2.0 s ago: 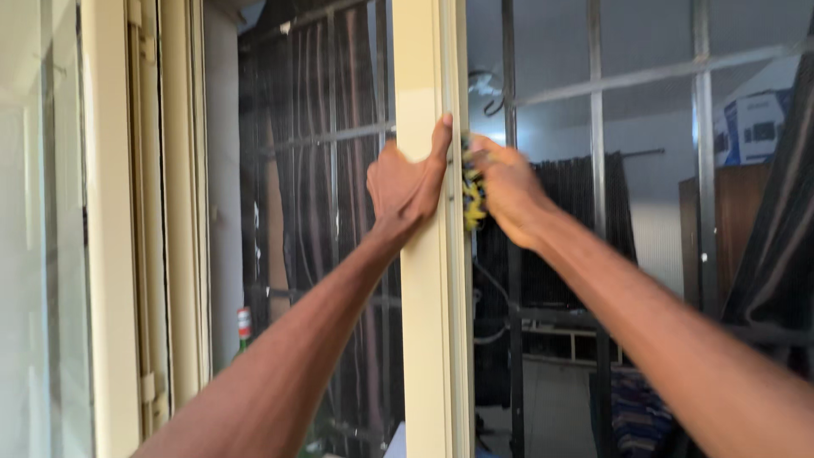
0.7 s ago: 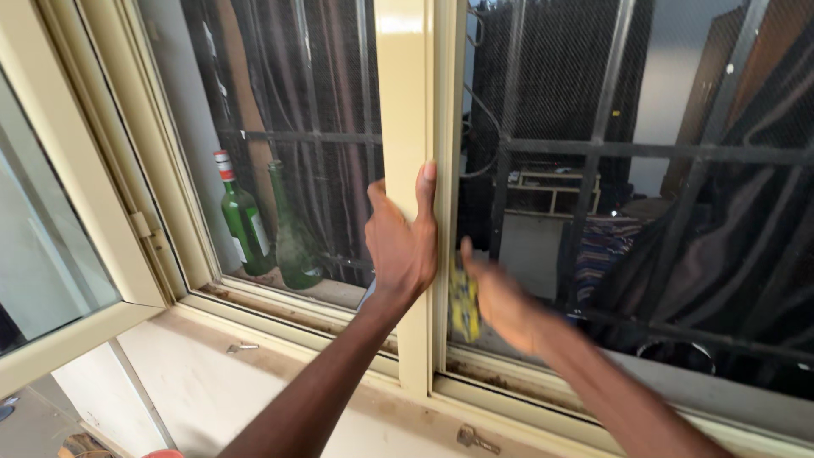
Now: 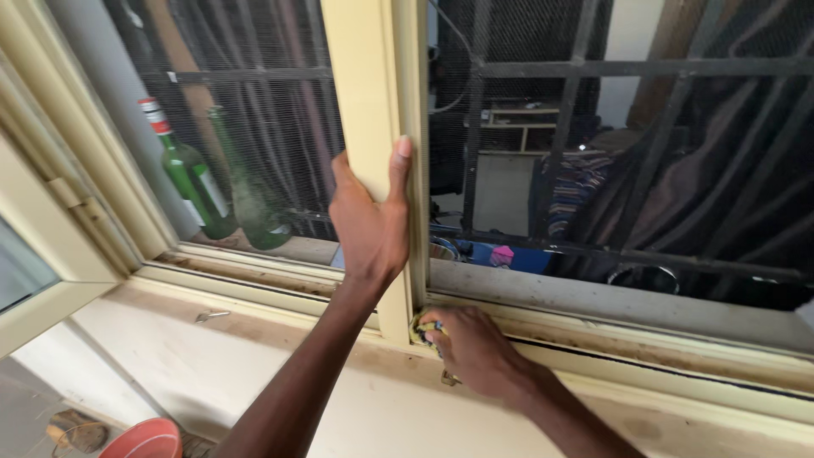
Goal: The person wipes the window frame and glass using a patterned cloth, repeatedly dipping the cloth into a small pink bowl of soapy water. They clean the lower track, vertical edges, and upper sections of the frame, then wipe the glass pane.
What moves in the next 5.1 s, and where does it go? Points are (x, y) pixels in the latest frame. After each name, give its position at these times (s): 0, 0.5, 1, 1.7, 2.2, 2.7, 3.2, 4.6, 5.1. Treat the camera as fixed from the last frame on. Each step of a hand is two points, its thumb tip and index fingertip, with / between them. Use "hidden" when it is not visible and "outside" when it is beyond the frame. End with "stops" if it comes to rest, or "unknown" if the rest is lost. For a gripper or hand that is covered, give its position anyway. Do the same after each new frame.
yellow and blue patterned cloth: (426, 331) (559, 373) (578, 375) outside outside (630, 384) (685, 390) (461, 360) (256, 454)
left hand: (407, 143)/(367, 150) (509, 341)/(512, 289) (560, 388)/(583, 335) (643, 410)/(656, 376) (627, 406)/(639, 371) (573, 350)/(574, 338) (550, 368)/(561, 354) (431, 405)/(433, 378) (211, 431)/(220, 421)
right hand: (426, 335)/(424, 323) (608, 406)/(580, 373) (615, 418)/(593, 398) (798, 440)/(807, 433) outside (670, 440)/(665, 431) (692, 437)/(707, 441) (449, 364)/(464, 357) (220, 395)/(253, 420)

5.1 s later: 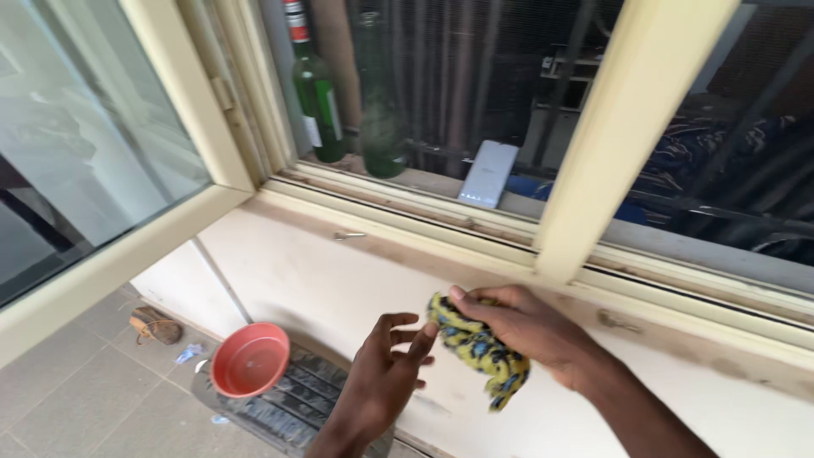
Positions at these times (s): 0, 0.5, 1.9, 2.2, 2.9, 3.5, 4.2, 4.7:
yellow and blue patterned cloth: (481, 349) (265, 411) (248, 345) (249, 351) (238, 330) (237, 330) (209, 323) (216, 319)
left hand: (435, 325)/(417, 320) (206, 404)/(200, 398) outside unknown
right hand: (453, 294)/(457, 322) (240, 413)/(288, 400) (259, 356)/(256, 334) (254, 357)/(252, 337) (223, 323)/(220, 330) (223, 302)/(230, 319) (202, 299)/(197, 318) (200, 304)/(195, 315)

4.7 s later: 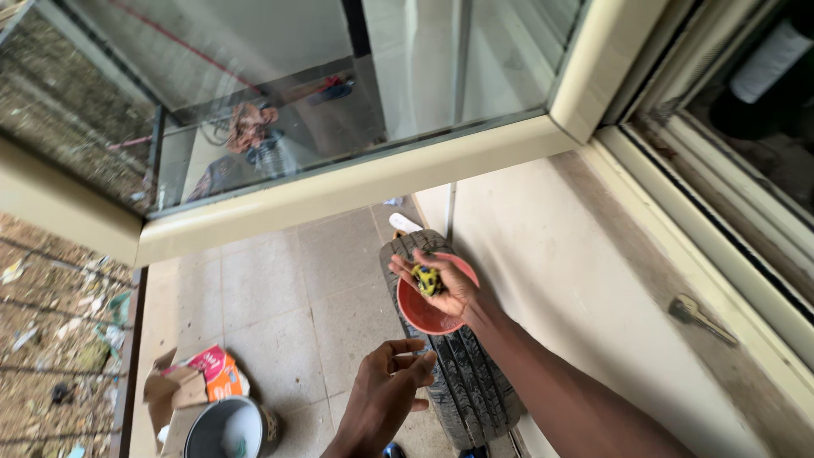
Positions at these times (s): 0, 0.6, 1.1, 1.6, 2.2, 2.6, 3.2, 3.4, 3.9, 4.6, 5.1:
yellow and blue patterned cloth: (426, 279) (428, 279) (423, 279) (508, 454) hidden hidden hidden hidden hidden hidden hidden
left hand: (431, 350)/(417, 349) (398, 346)/(391, 336) (343, 347)/(350, 325) outside/(495, 421) unknown
right hand: (421, 254)/(409, 256) (421, 243)/(425, 254) (435, 245)/(427, 253) (533, 446)/(514, 437) unknown

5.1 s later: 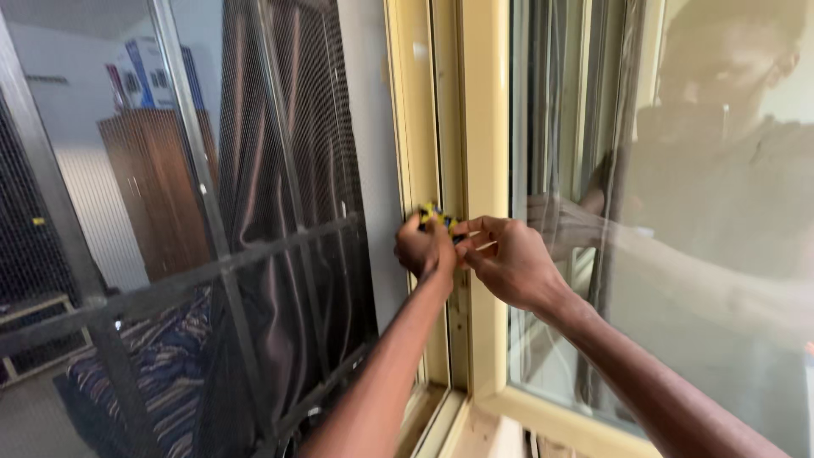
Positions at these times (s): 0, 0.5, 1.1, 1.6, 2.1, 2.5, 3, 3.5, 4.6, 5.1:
yellow and blue patterned cloth: (435, 220) outside outside outside outside outside outside outside (447, 248) (443, 280)
left hand: (433, 221)/(429, 218) outside outside outside outside outside outside outside (448, 276)/(451, 248) (453, 297)/(437, 276)
right hand: (465, 252)/(459, 234) (448, 6)/outside outside outside outside outside outside outside (464, 116)/(452, 79) (470, 231)/(469, 211)

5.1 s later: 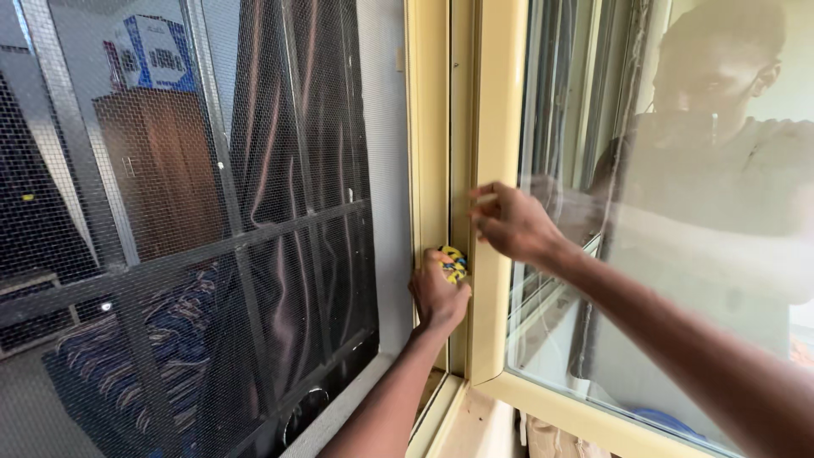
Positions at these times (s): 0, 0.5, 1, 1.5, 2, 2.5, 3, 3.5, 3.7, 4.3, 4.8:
yellow and blue patterned cloth: (450, 265) (533, 283) outside outside outside outside outside outside outside outside outside
cream-framed glass window sash: (661, 204) (661, 204) (745, 212) (782, 215) (782, 215) (782, 215) (782, 215) (710, 247) (738, 253) (689, 264) (707, 285)
left hand: (459, 281)/(445, 260) (533, 272)/(504, 262) outside/(801, 328) outside outside outside outside (636, 426)/outside (639, 428)/outside (620, 429)/outside (632, 435)/outside
right hand: (478, 217)/(478, 198) outside outside outside outside outside outside outside outside outside outside

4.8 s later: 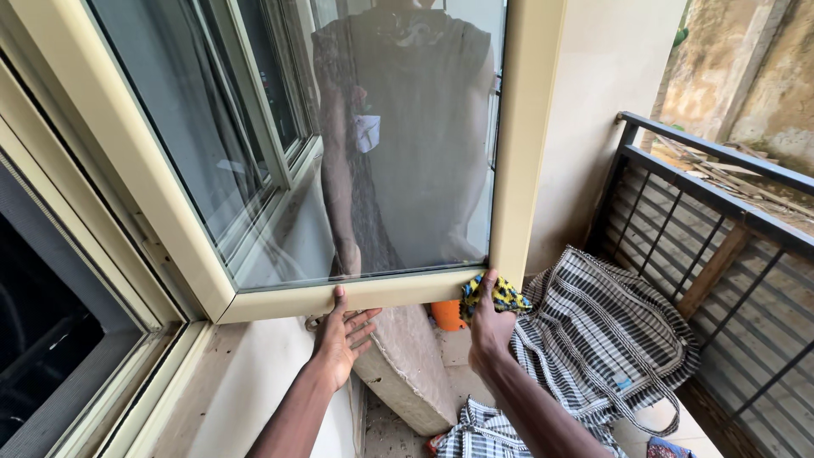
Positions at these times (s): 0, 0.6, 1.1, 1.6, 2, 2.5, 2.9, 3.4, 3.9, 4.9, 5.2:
yellow and blue patterned cloth: (496, 296) (471, 304) (401, 297) (464, 281) (358, 284) (360, 312) (285, 315) (281, 313) (200, 301) (245, 295) (137, 274)
cream-framed glass window sash: (331, 140) (359, 150) (356, 153) (334, 145) (335, 148) (319, 174) (288, 168) stops
left hand: (337, 289)/(363, 301) (350, 292)/(365, 313) (346, 289)/(363, 312) (339, 287)/(358, 309) (330, 294)/(346, 312) (345, 297)/(372, 309) (258, 304)/(287, 318) (264, 310)/(274, 323) (186, 311)/(189, 311) (234, 304)/(229, 305) (137, 277)/(100, 279)
right hand: (487, 275)/(477, 294) (472, 284)/(469, 301) (407, 274)/(413, 297) (467, 259)/(466, 288) (352, 269)/(369, 292) (377, 297)/(365, 308) (299, 310)/(305, 313) (301, 304)/(308, 304) (243, 304)/(236, 305) (282, 300)/(271, 304) (179, 279)/(168, 286)

